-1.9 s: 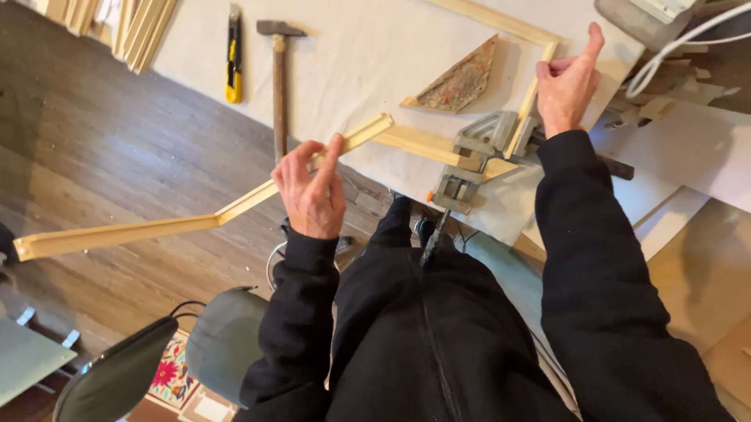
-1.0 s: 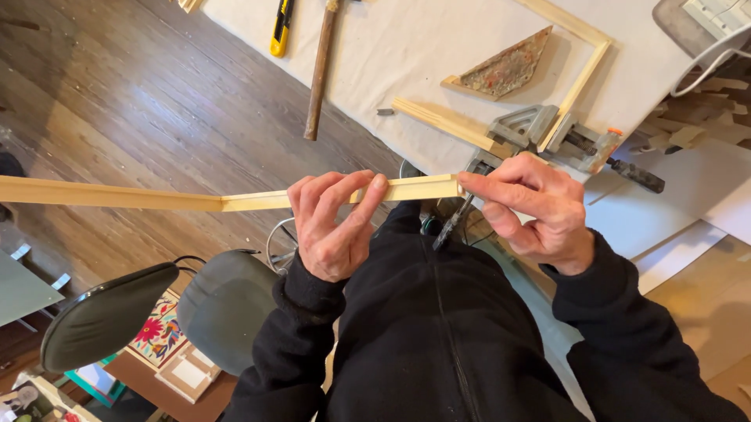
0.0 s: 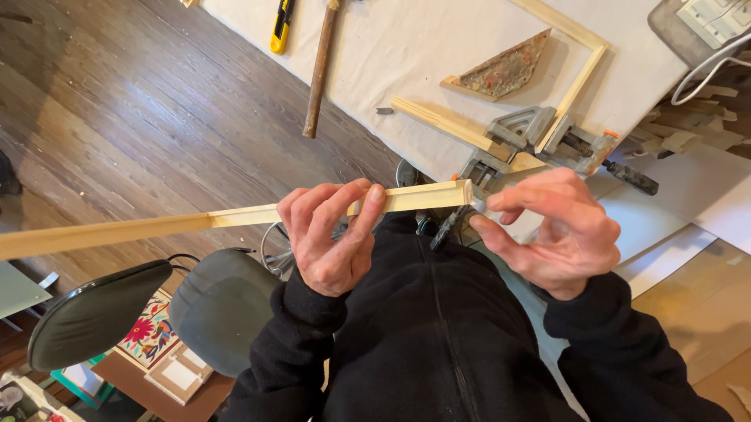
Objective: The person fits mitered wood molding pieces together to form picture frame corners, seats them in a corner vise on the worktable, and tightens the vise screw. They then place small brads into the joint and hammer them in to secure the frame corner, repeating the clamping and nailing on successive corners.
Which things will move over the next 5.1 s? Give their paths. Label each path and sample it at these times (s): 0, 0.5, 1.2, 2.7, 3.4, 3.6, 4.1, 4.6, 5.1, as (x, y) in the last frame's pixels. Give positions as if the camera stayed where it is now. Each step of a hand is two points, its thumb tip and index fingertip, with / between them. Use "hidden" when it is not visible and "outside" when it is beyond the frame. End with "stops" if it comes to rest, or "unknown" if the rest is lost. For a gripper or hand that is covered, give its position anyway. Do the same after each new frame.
L-shaped wood molding frame half: (214, 219) (219, 213) (219, 211) (216, 210) (213, 212) (260, 204) (372, 221) (328, 203) (316, 232)
left hand: (369, 214)/(379, 189) (367, 222)/(384, 189) (370, 223)/(384, 188) (366, 222)/(381, 186) (364, 219)/(380, 187) (342, 214)/(345, 184) (167, 204)/(145, 152) (425, 203)/(447, 166) (397, 215)/(425, 179)
right hand: (479, 209)/(500, 190) (508, 234)/(488, 182) (526, 247)/(479, 177) (578, 292)/(487, 199) (545, 228)/(526, 180) (535, 161)/(541, 114) (478, 161)/(503, 73) (442, 188)/(508, 87) (524, 190)/(529, 146)

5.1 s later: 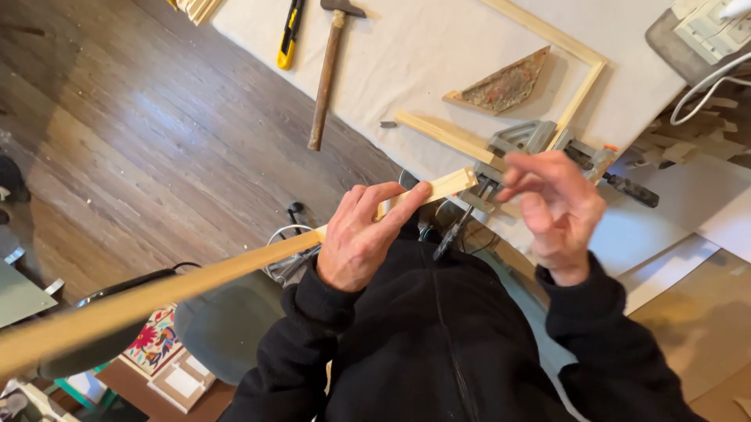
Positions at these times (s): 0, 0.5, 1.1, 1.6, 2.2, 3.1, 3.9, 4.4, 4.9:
L-shaped wood molding frame half: (319, 236) (309, 239) (307, 238) (306, 239) (304, 238) (302, 239) (304, 237) (311, 230) (311, 225)
left hand: (396, 219)/(422, 183) (392, 224)/(419, 188) (390, 225)/(415, 187) (390, 225)/(415, 187) (388, 222)/(415, 185) (387, 221)/(412, 185) (389, 219)/(416, 184) (401, 222)/(435, 191) (400, 204)/(421, 181)
right hand: (516, 192)/(519, 151) (494, 194)/(477, 174) (493, 188)/(472, 170) (493, 189)/(472, 169) (504, 198)/(477, 177) (504, 215)/(474, 179) (521, 217)/(493, 177) (525, 231)/(498, 179) (599, 247)/(551, 222)

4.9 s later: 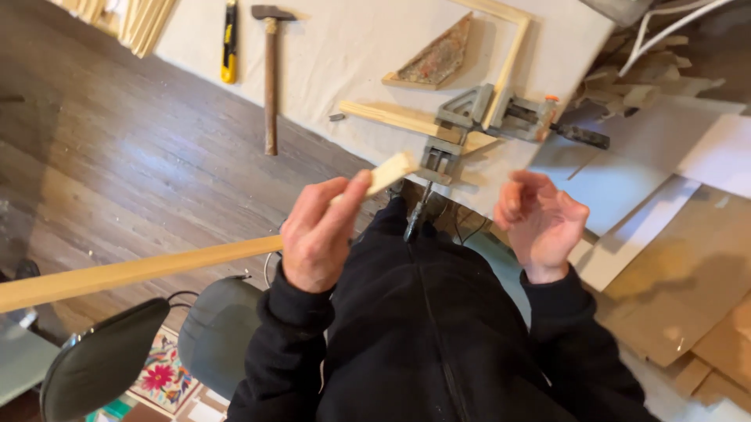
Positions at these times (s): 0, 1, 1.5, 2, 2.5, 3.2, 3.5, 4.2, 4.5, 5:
L-shaped wood molding frame half: (277, 244) (163, 141) (267, 110) (316, 85) (328, 107) (315, 95) (315, 95) (315, 95) (315, 95) (320, 86)
L-shaped wood molding frame half: (523, 19) (523, 19) (523, 19) (523, 19) (523, 19) (523, 19) (523, 19) (510, 22) (505, 27) (499, 23)
mottled triangular block: (438, 60) (438, 60) (438, 60) (438, 60) (438, 60) (426, 41) (460, 44) (474, 71) (475, 72) (467, 46)
left hand: (356, 203)/(365, 176) (251, 150)/(260, 118) outside outside (349, 37)/(341, 16) (406, 56)/(409, 36) (437, 71)/(447, 45) (450, 82)/(467, 64) (450, 82)/(464, 65) (375, 125)/(397, 88)
right hand: (564, 196)/(514, 183) (413, 248)/(420, 230) (468, 290)/(470, 282) (495, 285)/(498, 278) (521, 251)/(522, 244) (490, 70)/(506, 56) (489, 71)/(513, 47) (493, 71)/(526, 40) (496, 70)/(526, 36) (461, 84)/(467, 28)

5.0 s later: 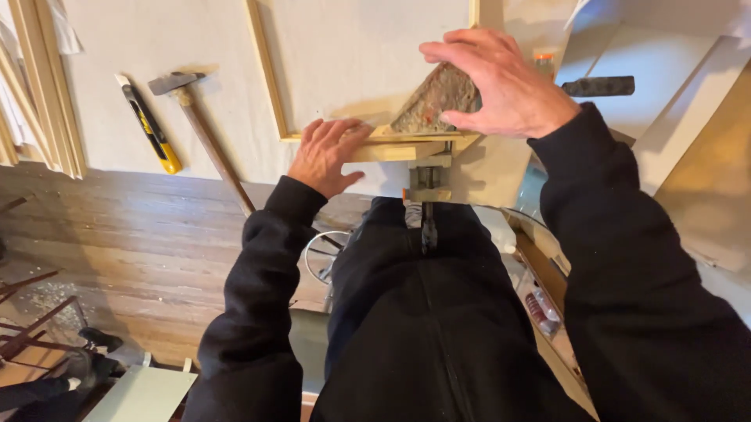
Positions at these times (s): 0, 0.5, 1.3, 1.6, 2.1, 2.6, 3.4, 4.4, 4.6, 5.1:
mottled triangular block: (437, 101) (424, 116) (430, 124) (429, 122) (443, 110) stops
short wooden spacer strip: (385, 151) (389, 152) (392, 152) (392, 150) (396, 153) (404, 153) (395, 155) (396, 153) stops
dark vise screw handle: (429, 232) (429, 232) (429, 232) (429, 232) (429, 232) (429, 232) (419, 254) (420, 248) stops
left hand: (360, 174)/(369, 126) (353, 164)/(368, 140) (358, 165)/(369, 142) (359, 165)/(369, 143) (360, 161)/(367, 150) (367, 179)/(391, 159) (414, 177)/(435, 157) (425, 173)/(436, 157) stops
right hand: (445, 117)/(430, 46) (429, 128)/(407, 67) (437, 131)/(418, 85) (434, 120)/(411, 81) (502, 151)/(512, 120) (463, 188)/(480, 179) (410, 255)/(429, 247) (423, 250)/(406, 251) (428, 249)/(414, 241) (422, 241)/(407, 251)

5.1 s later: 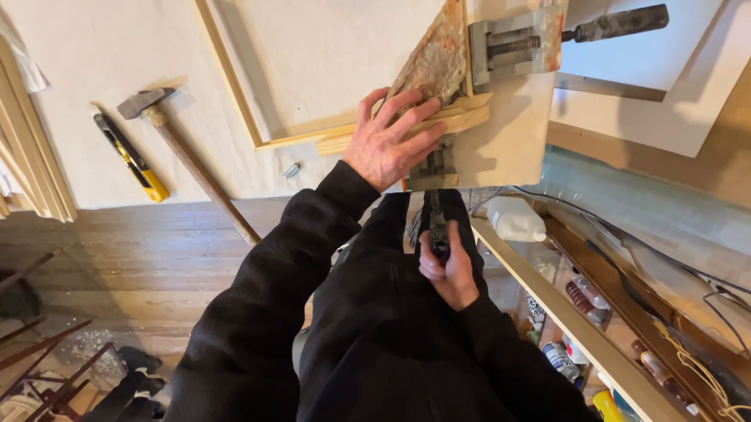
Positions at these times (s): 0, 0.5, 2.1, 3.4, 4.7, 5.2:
L-shaped wood molding frame half: (467, 41) (467, 41) outside stops
mottled triangular block: (437, 63) (434, 63) (438, 23) (436, 20) (430, 26) (429, 29)
short wooden spacer strip: (397, 130) (397, 130) (359, 131) (359, 126) (353, 127) (349, 129)
dark vise screw handle: (439, 234) (441, 235) (424, 223) stops
dark vise screw handle: (622, 23) (622, 23) (622, 23) (596, 13) (586, 23) (583, 31)
left hand: (431, 148)/(441, 127) (433, 146)/(441, 124) (440, 140)/(453, 91) (439, 137)/(447, 101) stops
right hand: (441, 228)/(426, 241) (455, 225)/(426, 236) outside (568, 33)/outside (586, 33)/(587, 20) (590, 48)/(572, 18)

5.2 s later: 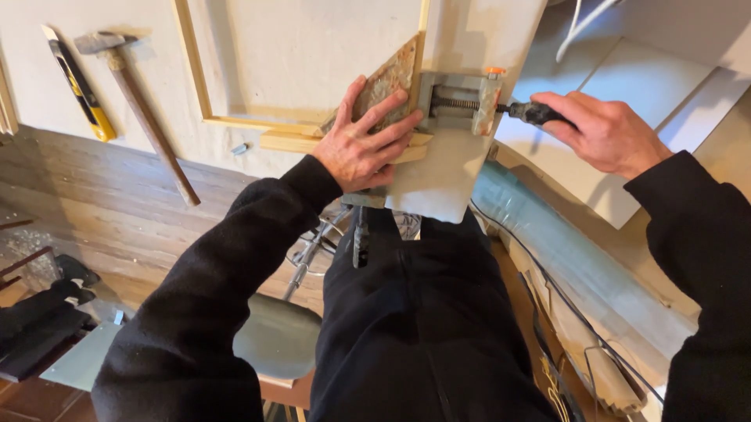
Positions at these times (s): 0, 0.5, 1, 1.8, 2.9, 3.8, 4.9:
L-shaped wood molding frame half: (208, 118) (208, 118) (208, 118) (208, 118) (208, 118) (208, 118) (187, 87)
mottled triangular block: (391, 82) (391, 87) (398, 84) (414, 79) (407, 78) (396, 73) (380, 97)
short wooden spacer strip: (307, 143) (305, 145) (306, 144) (406, 167) (402, 167) (389, 157) (328, 150)
dark vise screw handle: (542, 114) (529, 116) (530, 119) (552, 137) hidden hidden hidden
left hand: (388, 172)/(403, 139) (384, 172)/(401, 140) (387, 167)/(398, 144) (390, 178)/(407, 147) (389, 178)/(412, 141) (378, 173)/(409, 133) (290, 131)/(305, 123)
right hand: (544, 131)/(536, 98) (512, 117)/(533, 115) (517, 131)/(545, 132) (386, 242)/(361, 236) (373, 245)/(373, 240) (377, 178)/(407, 157) (398, 153)/(410, 148)

